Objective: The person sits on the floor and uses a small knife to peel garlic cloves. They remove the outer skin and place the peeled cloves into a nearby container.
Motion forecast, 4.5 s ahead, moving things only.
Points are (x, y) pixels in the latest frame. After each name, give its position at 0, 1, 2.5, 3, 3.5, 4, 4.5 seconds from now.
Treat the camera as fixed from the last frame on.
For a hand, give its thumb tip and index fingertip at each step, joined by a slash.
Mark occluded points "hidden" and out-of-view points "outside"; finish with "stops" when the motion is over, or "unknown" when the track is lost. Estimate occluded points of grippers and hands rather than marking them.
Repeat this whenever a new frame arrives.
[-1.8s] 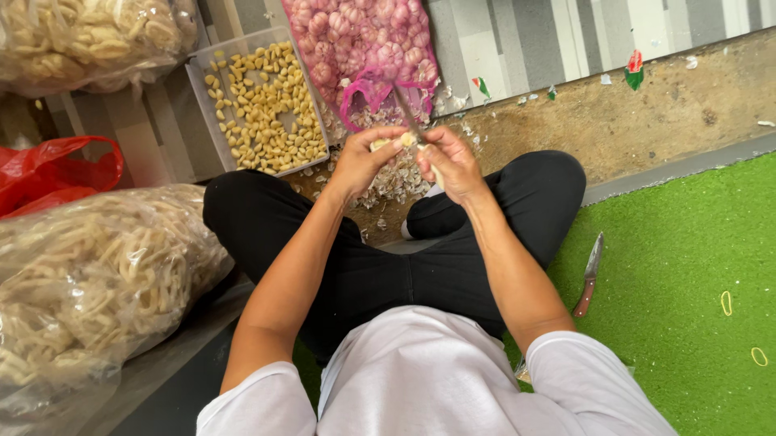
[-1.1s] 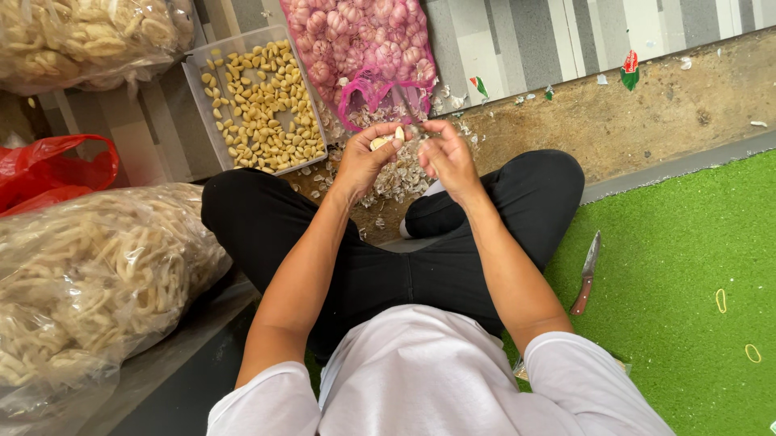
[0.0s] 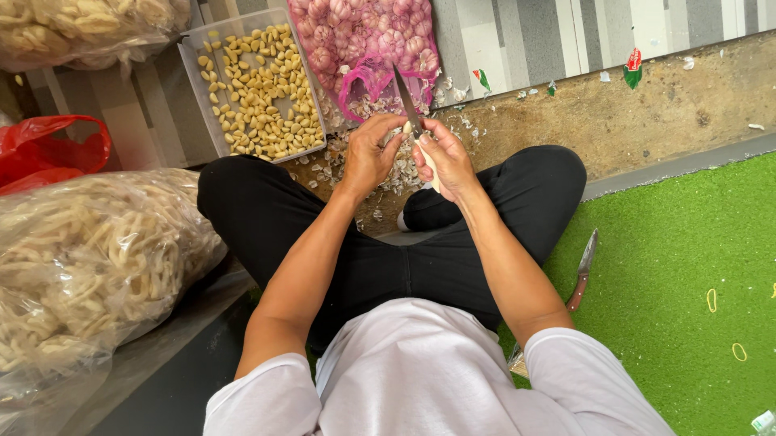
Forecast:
small knife with a cream handle: (415, 124) (411, 125) (411, 121) (400, 128) (411, 125) (408, 123) (418, 122)
pale garlic clove: (406, 127) (404, 122) (402, 123) (391, 123) (396, 124) stops

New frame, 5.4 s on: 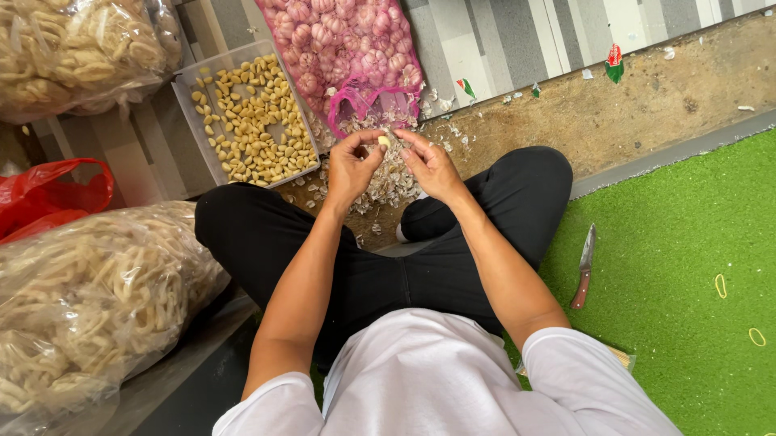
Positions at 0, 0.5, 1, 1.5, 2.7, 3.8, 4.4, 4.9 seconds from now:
small knife with a cream handle: (398, 138) (410, 133) (406, 133) (400, 151) (392, 151) (399, 154) (394, 147) (390, 143)
pale garlic clove: (383, 142) (293, 107) hidden hidden hidden hidden hidden hidden
small cluster of garlic cloves: hidden (322, 151) (367, 135) (384, 146) (369, 151) stops
left hand: (383, 147)/(382, 134) (290, 122)/(307, 120) (367, 141)/(363, 119) (386, 150)/(387, 136) (386, 152)/(383, 144) (390, 155)/(388, 148) (385, 149)/(386, 138) (388, 151)/(383, 135)

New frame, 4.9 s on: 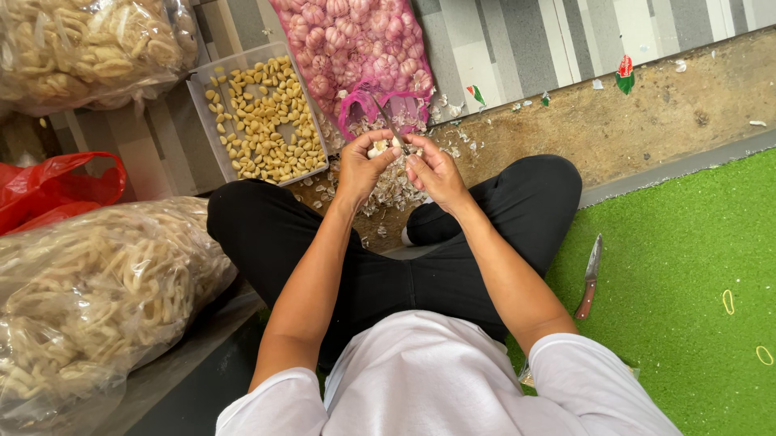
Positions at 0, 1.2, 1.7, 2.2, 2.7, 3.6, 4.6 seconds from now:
small knife with a cream handle: (401, 143) (404, 143) (400, 142) (400, 143) (409, 128) (422, 132) (415, 126)
left hand: (399, 150)/(394, 134) (394, 143)/(394, 135) (395, 145)/(393, 135) (389, 142)/(390, 134) (333, 114)/(339, 117) (380, 148)/(381, 129) (375, 147)/(383, 134)
right hand: (410, 160)/(403, 138) (411, 159)/(405, 137) (406, 162)/(401, 138) (401, 161)/(397, 137) (411, 148)/(408, 126) (416, 150)/(422, 141) (413, 120)/(409, 91)

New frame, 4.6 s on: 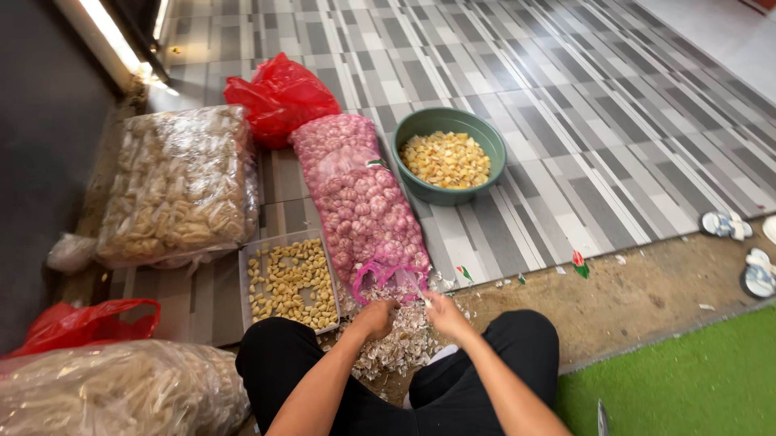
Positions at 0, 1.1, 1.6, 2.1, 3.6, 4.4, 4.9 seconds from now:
small knife with a cream handle: (421, 292) (400, 223) (420, 296) (411, 294) (410, 290) (410, 289) (409, 295)
white garlic cloves: hidden (391, 297) (402, 286) stops
left hand: (390, 313)/(397, 304) (394, 303)/(395, 289) (397, 286)/(401, 281) (391, 285)/(402, 289) (403, 292)/(400, 287) (398, 293)/(403, 285) (396, 290)/(399, 287)
right hand: (419, 286)/(416, 269) (406, 240)/(400, 222) (424, 302)/(421, 285) (412, 303)/(407, 284) stops

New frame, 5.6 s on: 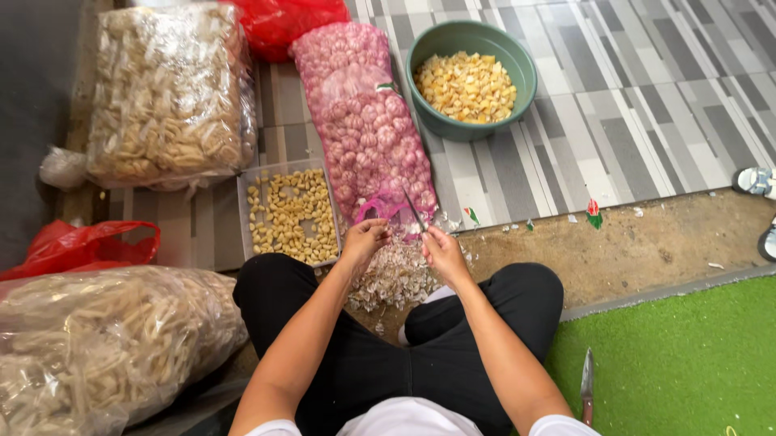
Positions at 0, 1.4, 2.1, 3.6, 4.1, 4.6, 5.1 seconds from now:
small knife with a cream handle: (422, 225) (409, 235) stops
white garlic cloves: (381, 233) (391, 231) (395, 227) (394, 226) (401, 229) stops
left hand: (382, 226)/(387, 222) (396, 231)/(397, 227) (395, 226)/(396, 222) (399, 228)/(398, 223) (408, 237)/(404, 227) (403, 234)/(403, 222) (401, 232)/(401, 220)
right hand: (424, 238)/(419, 235) (412, 239)/(402, 235) (414, 238)/(408, 226) stops

